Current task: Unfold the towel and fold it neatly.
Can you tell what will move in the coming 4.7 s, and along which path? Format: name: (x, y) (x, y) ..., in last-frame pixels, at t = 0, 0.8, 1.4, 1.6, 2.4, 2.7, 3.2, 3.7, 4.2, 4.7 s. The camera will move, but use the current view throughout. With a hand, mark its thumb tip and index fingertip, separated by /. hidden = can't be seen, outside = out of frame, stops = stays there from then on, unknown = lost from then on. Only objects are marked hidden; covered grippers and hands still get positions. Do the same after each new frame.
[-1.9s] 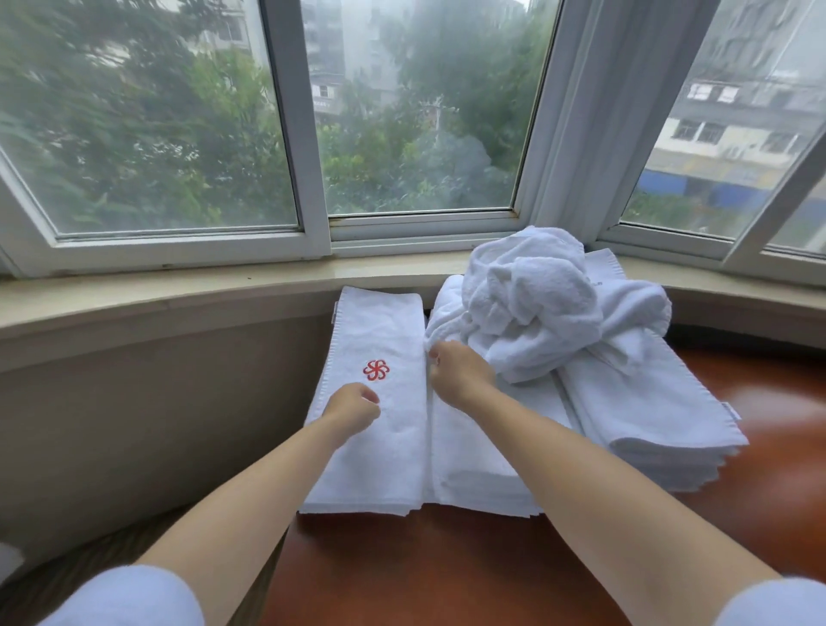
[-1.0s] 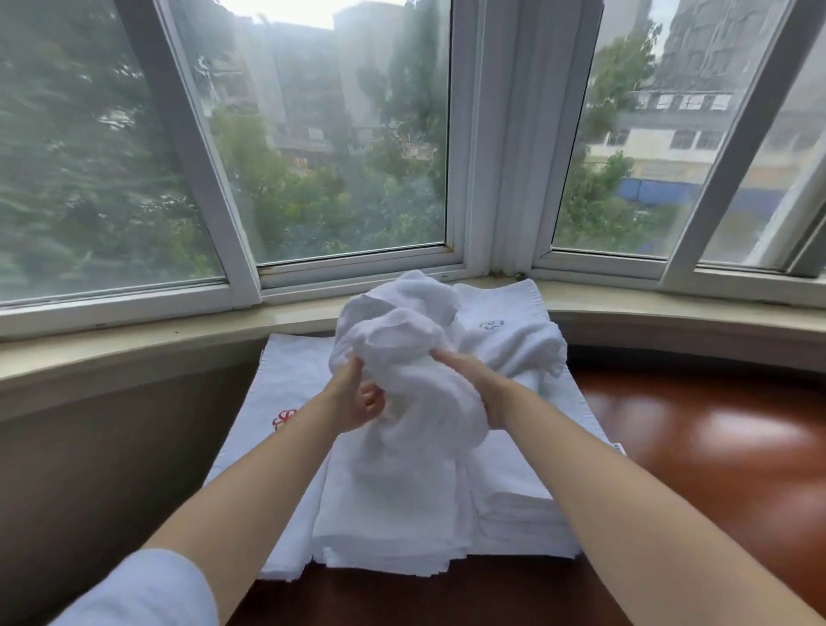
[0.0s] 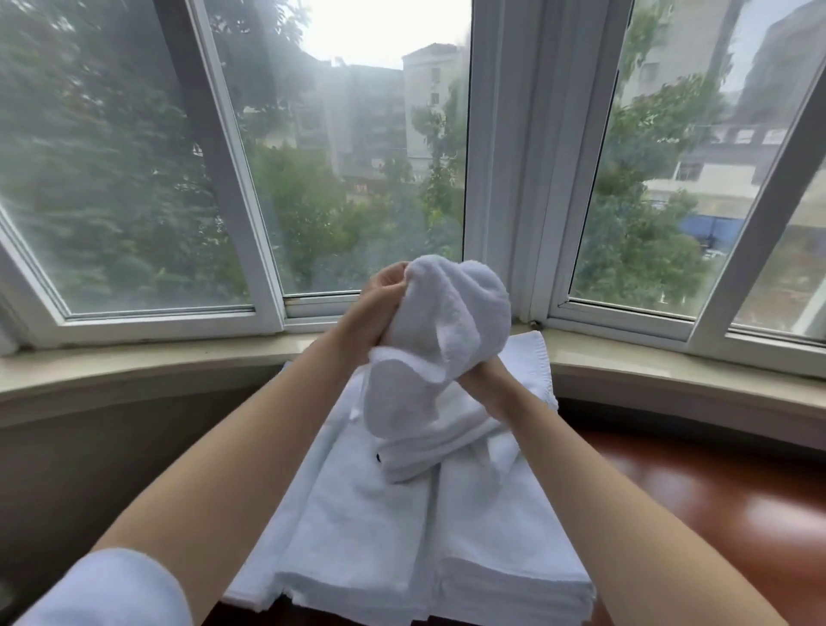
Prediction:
white towel with red flower: (436, 336) (467, 341) (673, 422) (708, 457) (693, 600) (697, 623) outside outside outside outside
left hand: (431, 295)/(436, 283) (425, 343)/(436, 344) (632, 406)/(628, 368) (702, 417)/(682, 397) outside outside/(641, 597) outside outside outside (604, 541)/(585, 536)
right hand: (423, 357)/(430, 326) (504, 292)/(522, 303) (753, 376)/(775, 391) (764, 405)/(786, 408) outside outside outside/(796, 606) outside outside outside

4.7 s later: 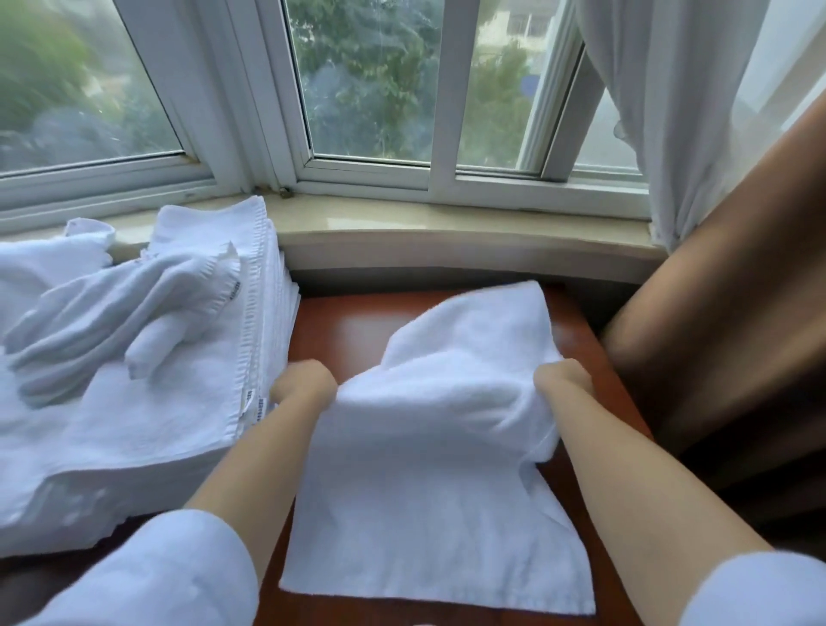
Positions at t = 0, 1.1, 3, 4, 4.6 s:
white towel with red flower: (439, 445) (442, 198) (435, 423) (432, 436) (434, 441)
left hand: (311, 397)/(303, 396) (333, 132)/(307, 152) (320, 479)/(323, 468) (345, 366)/(325, 373) (337, 359)/(319, 358)
right hand: (547, 372)/(552, 373) (586, 132)/(588, 147) (578, 476)/(584, 470) (509, 356)/(523, 349) (492, 337)/(492, 342)

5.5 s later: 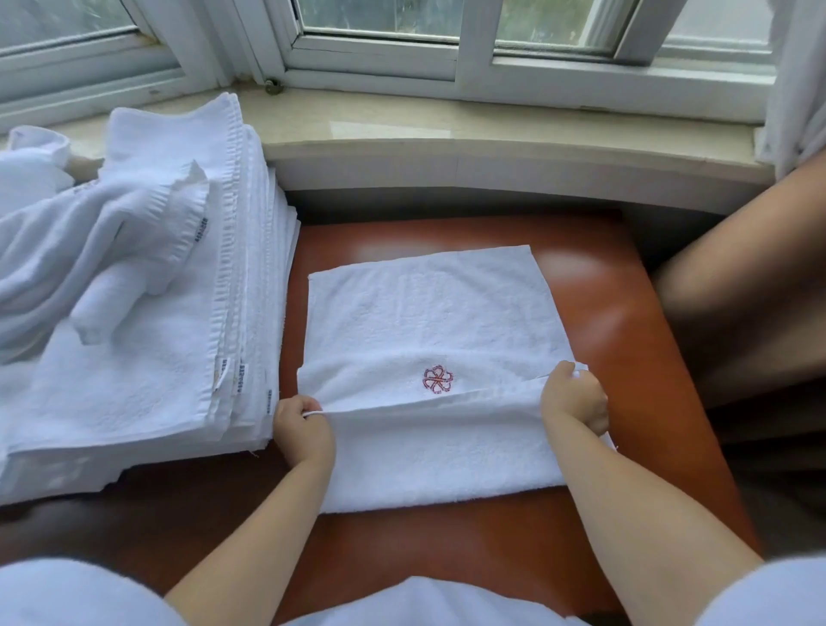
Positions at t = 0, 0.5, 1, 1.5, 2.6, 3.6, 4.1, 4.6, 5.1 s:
white towel with red flower: (441, 381) (441, 384) (440, 362) (436, 348) (429, 334) (467, 285) (465, 311) (462, 328) (456, 363)
left hand: (306, 427)/(321, 411) (304, 307)/(312, 308) (328, 272)/(321, 285) (317, 237)/(322, 241) (339, 264)/(328, 268) (322, 234)/(298, 232) (339, 259)/(318, 273) (339, 297)/(329, 293) (300, 351)/(291, 351)
right hand: (579, 369)/(561, 384) (568, 271)/(566, 269) (515, 237)/(513, 241) (540, 214)/(541, 223) (487, 214)/(496, 219) (653, 166)/(672, 181) (628, 249)/(626, 248) (607, 287)/(580, 273) (610, 333)/(624, 343)

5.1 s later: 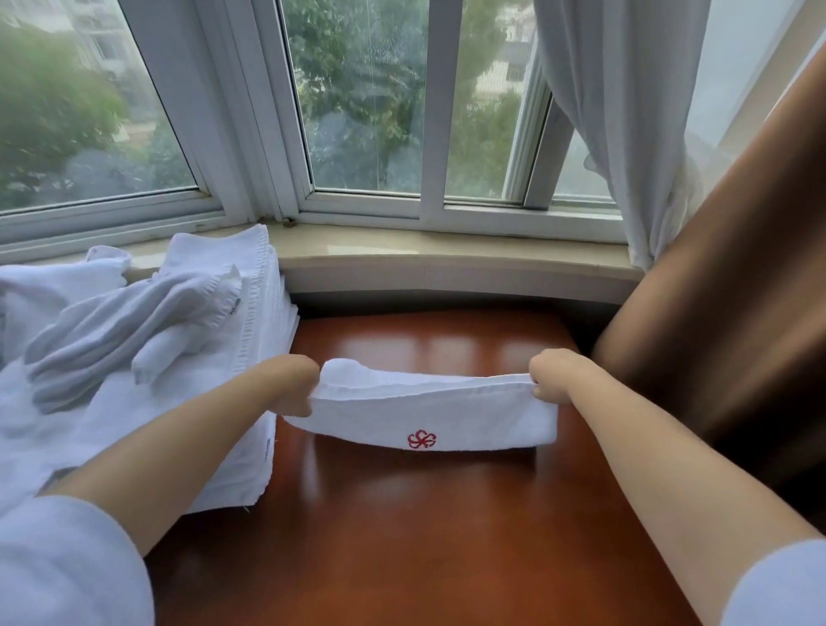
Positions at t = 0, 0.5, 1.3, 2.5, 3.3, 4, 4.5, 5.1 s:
white towel with red flower: (426, 409) (428, 426) (417, 255) (434, 347) (424, 422) (423, 423) (421, 433) (412, 441)
left hand: (301, 401)/(293, 401) (307, 444)/(301, 450) (263, 152)/(267, 174) (314, 334)/(319, 335) (317, 374)/(320, 378) (340, 402)/(303, 420) (348, 424)/(342, 417) (343, 443)/(328, 397)
right hand: (544, 383)/(554, 389) (535, 422)/(534, 422) (589, 188)/(584, 186) (564, 321)/(566, 328) (532, 354)/(525, 353) (504, 379)/(528, 387) (487, 384)/(494, 382) (470, 414)/(483, 408)

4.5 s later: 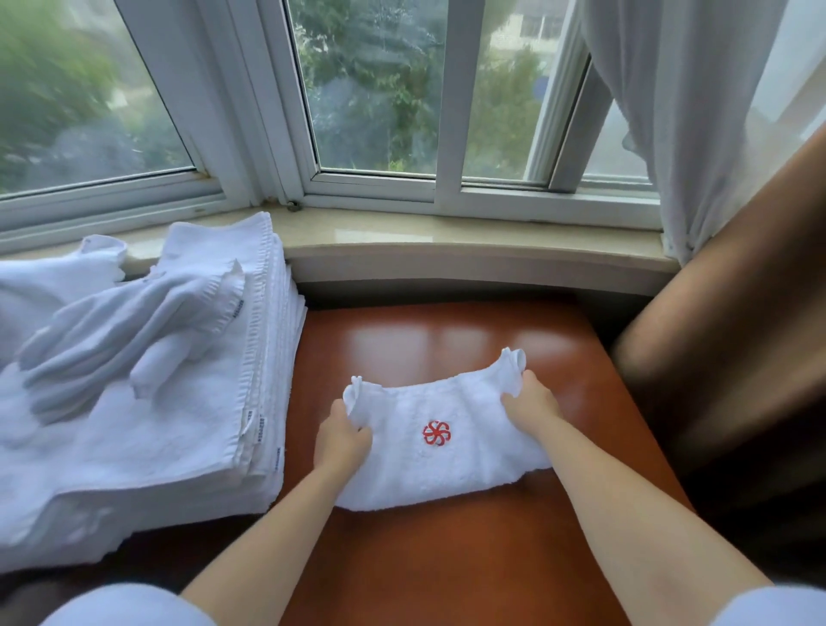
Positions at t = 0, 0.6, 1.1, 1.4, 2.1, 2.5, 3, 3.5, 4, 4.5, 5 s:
white towel with red flower: (436, 439) (428, 448) (421, 449) (419, 449) (418, 447) (419, 448) (427, 448) (427, 447) (429, 449) (385, 377) (217, 319)
left hand: (359, 428)/(354, 421) (355, 449)/(338, 401) (344, 439)/(334, 447) (304, 429)/(304, 428) (312, 409)/(318, 414) (311, 408)/(305, 385) (339, 451)/(321, 445) (344, 458)/(329, 455) (337, 443)/(321, 385) (278, 322)/(289, 297) (39, 264)/(57, 225)
right hand: (507, 387)/(514, 384) (488, 419)/(503, 412) (489, 420)/(500, 411) (488, 421)/(501, 412) (490, 418)/(502, 408) (488, 418)/(501, 410) (530, 414)/(539, 411) (548, 421)/(544, 409) (520, 402)/(527, 397) (455, 305)/(457, 295) (280, 213)/(296, 195)

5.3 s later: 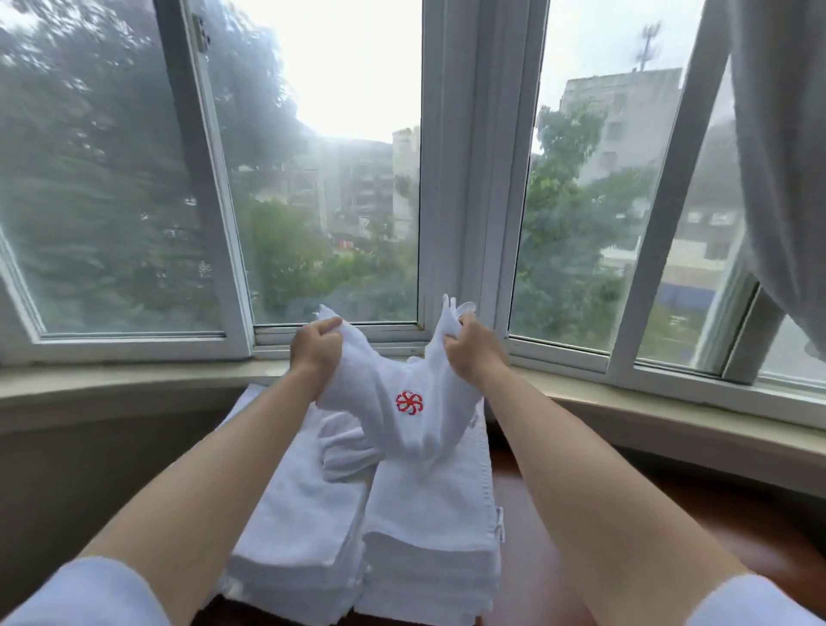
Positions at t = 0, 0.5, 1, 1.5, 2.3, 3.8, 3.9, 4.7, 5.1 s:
white towel with red flower: (403, 398) (270, 382) (190, 443) (170, 460) (201, 440) (228, 467) (229, 473) (206, 485) (206, 485)
white towel with red flower: (332, 382) (332, 382) (332, 382) (332, 382) (332, 382) (361, 391) (357, 389) (308, 414) (330, 366)
left hand: (333, 338)/(339, 321) (239, 342)/(251, 327) (125, 484)/(138, 469) (103, 548)/(103, 547) (236, 391)/(243, 371) (272, 429)/(285, 408) (265, 441)/(279, 424) (276, 354)/(287, 366) (281, 355)/(286, 344)
right hand: (453, 331)/(461, 322) (326, 333)/(337, 320) (225, 362)/(232, 357) (225, 361)/(221, 359) (269, 358)/(265, 349) (345, 404)/(358, 380) (341, 401)/(354, 378) (307, 403)/(335, 390) (422, 302)/(425, 303)

